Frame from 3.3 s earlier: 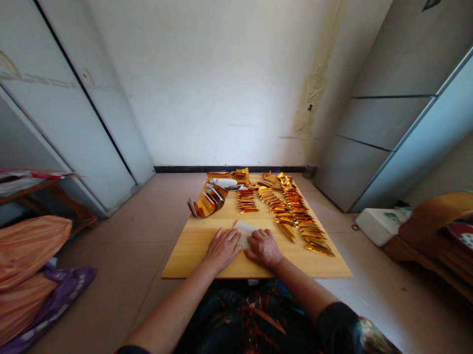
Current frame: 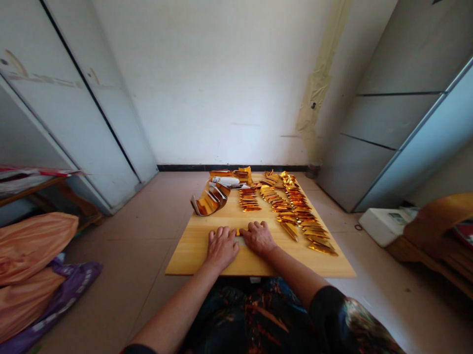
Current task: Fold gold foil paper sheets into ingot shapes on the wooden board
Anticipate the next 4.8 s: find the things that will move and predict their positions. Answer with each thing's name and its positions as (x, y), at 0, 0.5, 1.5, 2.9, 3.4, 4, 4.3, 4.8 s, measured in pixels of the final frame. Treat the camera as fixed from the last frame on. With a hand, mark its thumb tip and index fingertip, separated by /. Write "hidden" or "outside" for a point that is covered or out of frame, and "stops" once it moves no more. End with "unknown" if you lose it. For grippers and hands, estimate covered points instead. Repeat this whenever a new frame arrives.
gold foil paper sheet with white back: (239, 237) (240, 236) (249, 238) stops
left hand: (237, 243)/(237, 231) (236, 243)/(241, 230) (246, 248)/(247, 238) (245, 245)/(246, 243) (245, 242)/(247, 244) (242, 247)/(250, 244) stops
right hand: (244, 236)/(241, 233) (244, 235)/(240, 232) (257, 247)/(254, 242) (255, 241)/(255, 242) (252, 239)/(252, 239) (256, 240)/(252, 239) stops

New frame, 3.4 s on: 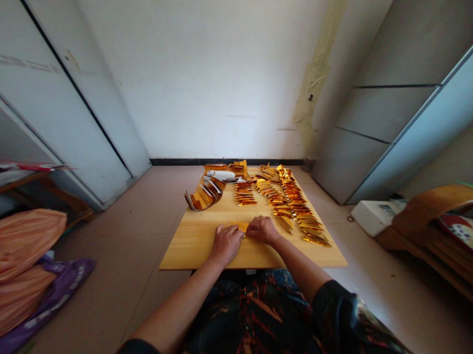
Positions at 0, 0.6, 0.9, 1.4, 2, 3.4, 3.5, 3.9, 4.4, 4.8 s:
left hand: (241, 236)/(243, 237) (237, 241)/(246, 238) (237, 242)/(245, 238) (238, 242)/(244, 240) (243, 241)/(244, 240) (237, 230)/(237, 231) (238, 230)/(237, 231) (238, 231)/(237, 231) (238, 231)/(237, 230) (237, 229)/(237, 227)
right hand: (248, 232)/(248, 233) (252, 233)/(247, 232) (253, 232)/(252, 230) (252, 232)/(250, 231) (251, 231)/(250, 230) (246, 239)/(239, 236) (246, 238)/(239, 237) (249, 239)/(240, 235) (246, 242)/(239, 240) (246, 242)/(240, 240)

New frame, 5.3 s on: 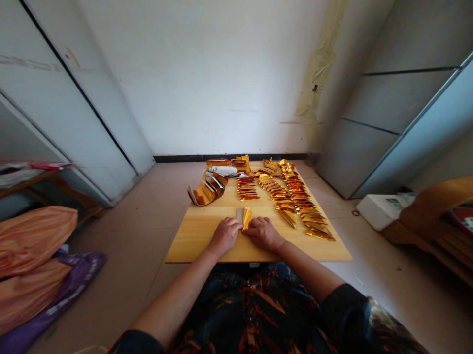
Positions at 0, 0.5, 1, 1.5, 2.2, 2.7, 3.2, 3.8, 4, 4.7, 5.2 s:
right hand: (248, 236)/(241, 234) (250, 233)/(247, 233) (250, 233)/(247, 233) (248, 230)/(248, 231) (247, 227)/(247, 228) (246, 224)/(248, 226) (246, 224)/(248, 226) (245, 225)/(248, 225) (245, 224)/(248, 224) (248, 226)/(248, 223) (253, 224)/(249, 223)

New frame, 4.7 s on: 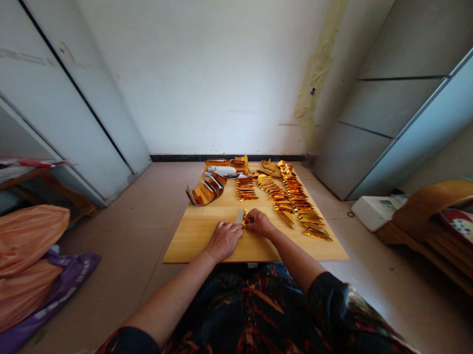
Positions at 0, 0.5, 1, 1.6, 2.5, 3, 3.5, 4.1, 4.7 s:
left hand: (238, 235)/(243, 234) (239, 235)/(242, 234) (246, 236)/(245, 234) (236, 229)/(237, 230) (231, 224)/(231, 226) (235, 225)/(234, 228) (235, 226)/(234, 229) (236, 226)/(236, 227) (238, 227)/(238, 225)
right hand: (246, 226)/(246, 223) (251, 224)/(247, 222) (248, 221)/(243, 217) (247, 224)/(247, 223) (245, 235)/(246, 236) (246, 227)/(247, 229) (246, 234)/(247, 235) (247, 231)/(248, 232) (246, 228)/(244, 229)

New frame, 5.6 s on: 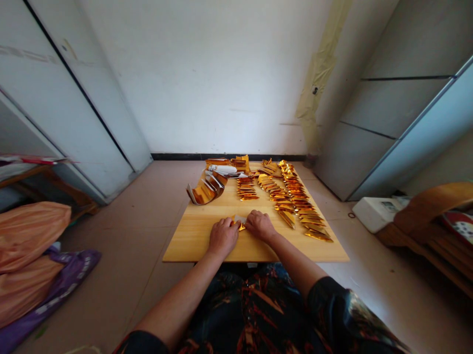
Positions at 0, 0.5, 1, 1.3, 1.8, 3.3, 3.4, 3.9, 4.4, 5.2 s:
right hand: (246, 222)/(249, 223) (244, 224)/(248, 222) (247, 224)/(249, 223) (252, 222)/(251, 224) (246, 225)/(242, 224) (246, 231)/(243, 231) (247, 235)/(242, 233) (242, 234)/(241, 233) (240, 232)/(237, 235) (237, 231)/(235, 235)

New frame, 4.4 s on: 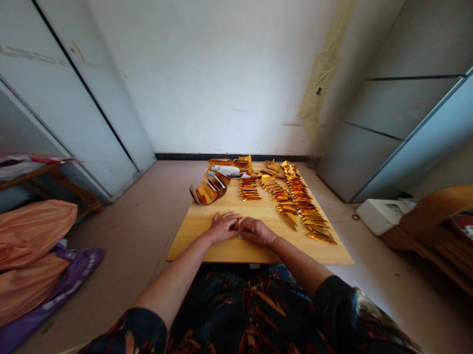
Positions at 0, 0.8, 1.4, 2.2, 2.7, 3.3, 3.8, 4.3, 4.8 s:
left hand: (236, 233)/(241, 222) (237, 234)/(242, 221) (237, 234)/(240, 226) (237, 235)/(239, 228) (238, 234)/(241, 225) (238, 233)/(239, 221) (227, 232)/(237, 229) (234, 230)/(237, 229) (230, 232)/(231, 228)

